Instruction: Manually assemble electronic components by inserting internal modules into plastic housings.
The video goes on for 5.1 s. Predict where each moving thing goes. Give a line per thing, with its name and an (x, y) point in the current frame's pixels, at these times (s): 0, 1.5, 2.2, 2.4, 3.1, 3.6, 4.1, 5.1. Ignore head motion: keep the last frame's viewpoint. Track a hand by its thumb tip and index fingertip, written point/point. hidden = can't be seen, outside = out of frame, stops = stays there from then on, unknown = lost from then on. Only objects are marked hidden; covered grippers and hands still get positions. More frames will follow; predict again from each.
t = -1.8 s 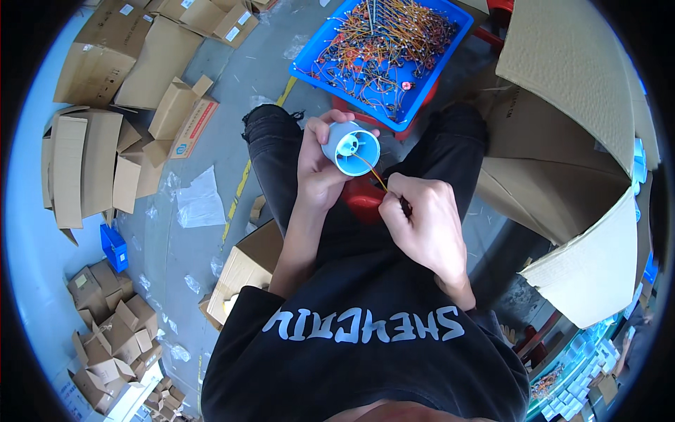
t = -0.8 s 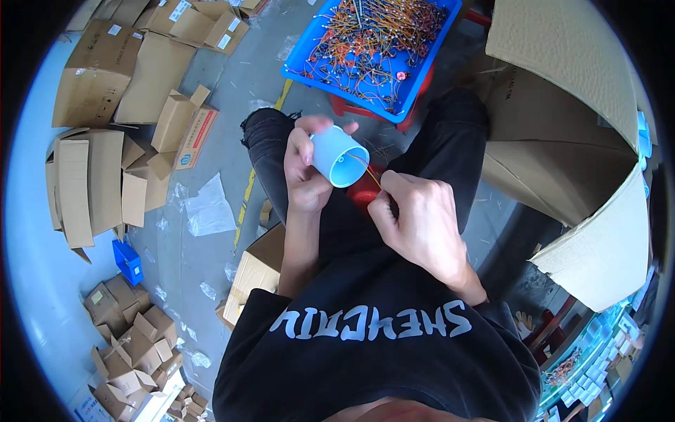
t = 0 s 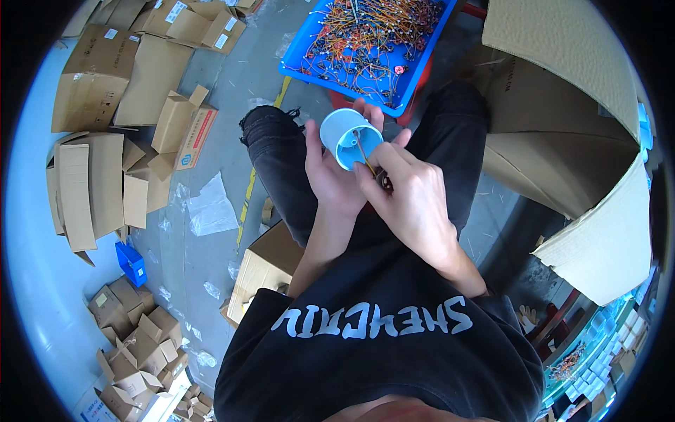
light blue cylindrical plastic housing: (351, 139) (343, 130) (355, 127) (352, 124) (350, 120) (346, 119) (341, 122) (331, 126)
small motor module with orange wires: (383, 178) (360, 142) (370, 130) (364, 129) (361, 122) (358, 119) (353, 122) (347, 124)
left hand: (309, 123)/(354, 102) (321, 114)/(334, 95) (341, 114)/(359, 98) (340, 113)/(356, 97) (342, 111)/(359, 98) (336, 108)/(354, 94) (330, 109)/(346, 93) (317, 110)/(330, 92)
right hand: (361, 170)/(379, 171) (356, 151)/(372, 135) (366, 140)/(383, 125) (364, 140)/(378, 120) (365, 135)/(371, 117) (367, 135)/(375, 116) (357, 141)/(367, 120) (351, 140)/(359, 121)

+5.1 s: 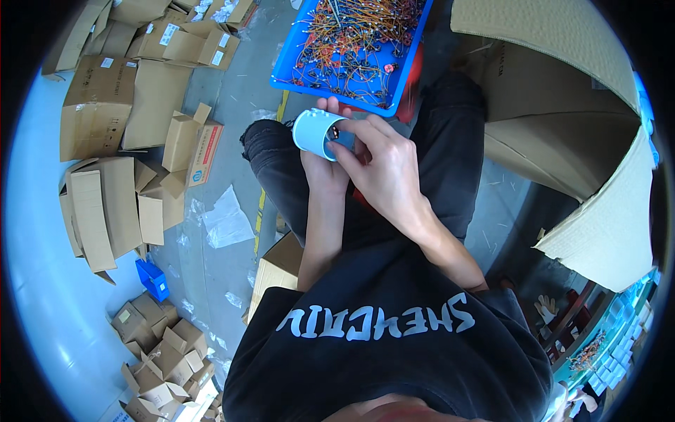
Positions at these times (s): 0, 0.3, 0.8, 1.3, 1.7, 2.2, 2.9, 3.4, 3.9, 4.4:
light blue cylindrical plastic housing: (323, 135) (335, 130) (360, 141) (398, 169) (383, 166) (365, 156) (353, 145) (349, 147) (338, 142) (332, 138)
small motor module with orange wires: (332, 133) (345, 132) (369, 147) (405, 175) (390, 170) (377, 163) (365, 153) (360, 151) (356, 143) (339, 137)
left hand: (307, 121)/(318, 102) (317, 121)/(333, 105) (344, 129)/(364, 114) (380, 155)/(402, 145) (367, 153)/(389, 142) (339, 134)/(357, 127) (327, 125)/(348, 118) (321, 127)/(340, 119) (310, 128)/(329, 115) (312, 125)/(325, 104)
right hand: (338, 149)/(343, 129) (348, 144)/(354, 127) (370, 160)/(384, 146) (403, 185)/(416, 174) (391, 181)/(401, 168) (377, 176)/(392, 163) (364, 165)/(381, 153) (358, 165)/(373, 153) (356, 154)/(366, 144) (342, 151)/(351, 138)

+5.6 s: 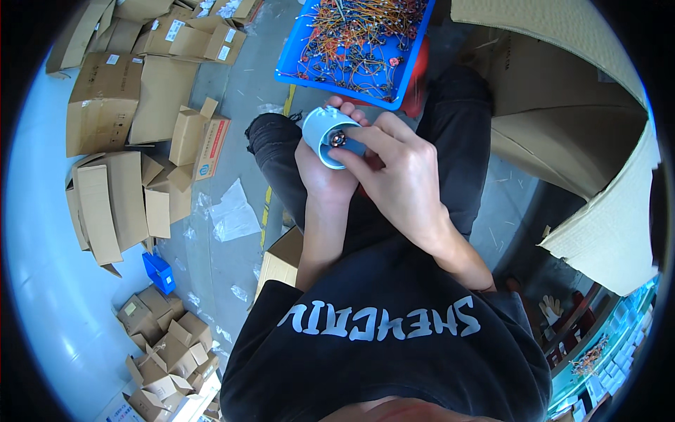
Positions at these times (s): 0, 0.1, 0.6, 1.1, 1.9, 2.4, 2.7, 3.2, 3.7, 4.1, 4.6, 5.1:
light blue cylindrical plastic housing: (333, 137) (335, 138) (344, 137) (351, 146) (356, 156) (362, 125) (361, 124) (358, 117) (358, 113) (346, 113) (345, 113) (351, 116)
small motor module with orange wires: (336, 138) (339, 139) (352, 142) (355, 160) (361, 140) (365, 129) (361, 126) (360, 126) (359, 114) (347, 116) stops
left hand: (311, 119)/(331, 102) (314, 118)/(336, 101) (314, 110)/(352, 103) (311, 104)/(356, 107) (367, 175)/(327, 124) (379, 141)/(337, 102) (383, 155)/(336, 100) (380, 128)/(331, 95) (372, 141)/(323, 86) (355, 123)/(326, 87) (347, 110)/(335, 87) (307, 111)/(328, 90)
right hand: (340, 156)/(349, 137) (342, 156)/(352, 136) (357, 156)/(360, 140) (364, 166)/(380, 130) (370, 173)/(368, 125) (365, 140)/(371, 102) (363, 140)/(365, 108) (375, 133)/(371, 94) (364, 136)/(361, 98) (362, 145)/(361, 92) (357, 144)/(365, 89) (365, 145)/(366, 95)

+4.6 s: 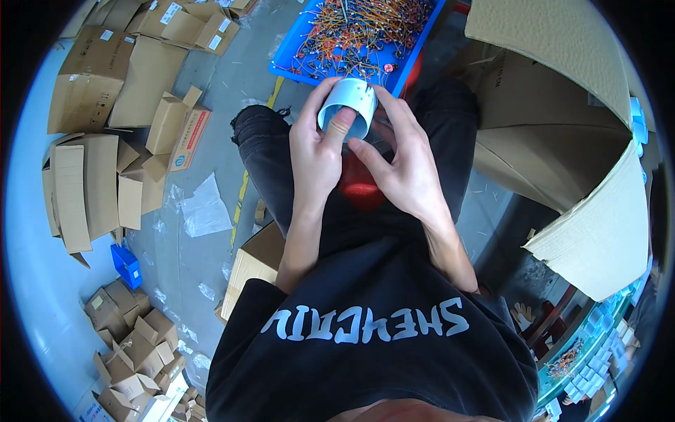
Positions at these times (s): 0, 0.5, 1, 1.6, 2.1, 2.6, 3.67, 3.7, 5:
light blue cylindrical plastic housing: (348, 109) (357, 111) (350, 116) (358, 125) (363, 127) (360, 130) (361, 130) (361, 130) (373, 134)
small motor module with orange wires: (354, 110) (357, 109) (353, 118) (359, 128) (362, 133) (361, 135) (360, 138) (360, 139) (371, 135)
left hand: (352, 105)/(340, 83) (318, 99)/(335, 84) (344, 106)/(342, 81) (347, 119)/(346, 88) (357, 129)/(346, 90) (359, 138)/(340, 92) (364, 151)/(344, 97) (366, 151)/(344, 97) (363, 146)/(359, 91)
right hand: (356, 140)/(371, 88) (369, 140)/(373, 93) (356, 155)/(371, 96) (369, 147)/(378, 95) (366, 142)/(381, 99) (368, 144)/(380, 101) (370, 140)/(376, 98) (369, 140)/(375, 98) (372, 138)/(381, 98)

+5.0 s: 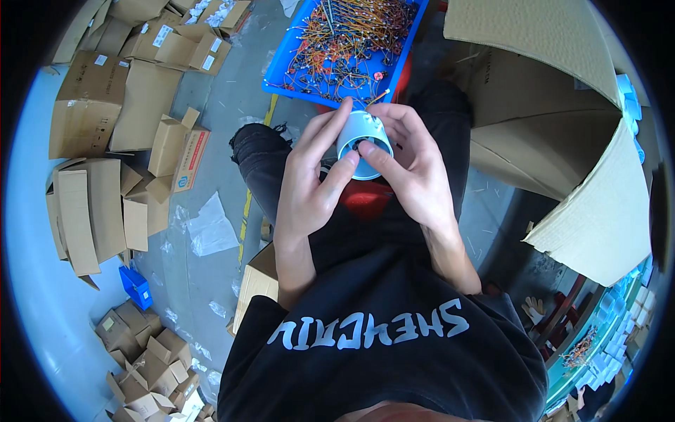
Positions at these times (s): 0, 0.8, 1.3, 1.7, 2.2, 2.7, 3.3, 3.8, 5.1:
light blue cylindrical plastic housing: (364, 145) (363, 140) (363, 136) (368, 129) (362, 127) (358, 132) (365, 146) (369, 150) (363, 145)
small motor module with orange wires: (362, 146) (361, 145) (366, 137) (369, 131) (365, 132) (360, 133) (368, 145) (376, 153) (367, 151)
left hand: (355, 157)/(347, 104) (360, 152)/(342, 106) (365, 138)/(347, 104) (356, 127)/(350, 102) (366, 122)/(356, 102) (352, 128)/(345, 104) (340, 158)/(332, 107) (350, 169)/(335, 107) (334, 168)/(347, 110)
right hand: (363, 149)/(369, 109) (368, 151)/(371, 109) (372, 146)/(379, 103) (383, 130)/(383, 99) (373, 131)/(380, 102) (385, 128)/(373, 107) (382, 149)/(367, 114) (383, 159)/(375, 112) (369, 174)/(382, 150)

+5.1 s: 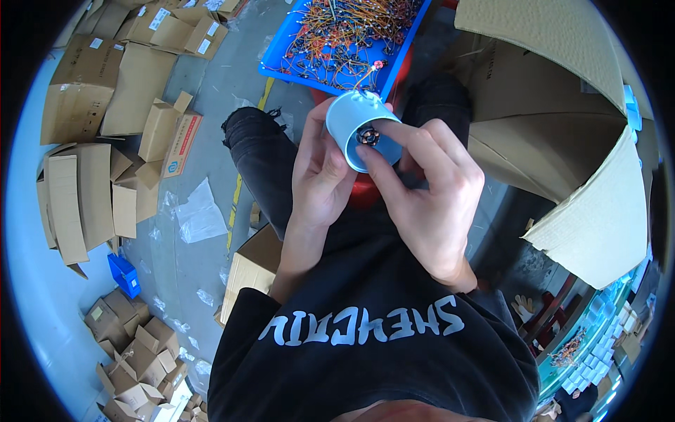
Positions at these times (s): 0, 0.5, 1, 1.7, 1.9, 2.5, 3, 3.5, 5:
light blue cylindrical plastic housing: (364, 130) (369, 130) (368, 129) (372, 130) (371, 130) (369, 134) (350, 118) (348, 115) (358, 102)
small motor module with orange wires: (368, 136) (373, 134) (373, 135) (378, 133) (376, 131) (373, 137) (349, 121) (351, 127) hidden
left hand: (334, 151)/(348, 94) (338, 152)/(353, 89) (338, 153)/(347, 84) (344, 148)/(355, 87) (345, 149)/(357, 89) (347, 149)/(354, 92) (312, 130)/(329, 90) (371, 133)/(330, 87) (366, 107)/(345, 74)
right hand: (370, 160)/(384, 135) (378, 151)/(388, 132) (378, 152)/(387, 130) (381, 150)/(389, 130) (387, 148)/(393, 132) (383, 152)/(390, 135) (375, 153)/(390, 111) (358, 130)/(370, 92) (375, 113)/(379, 85)

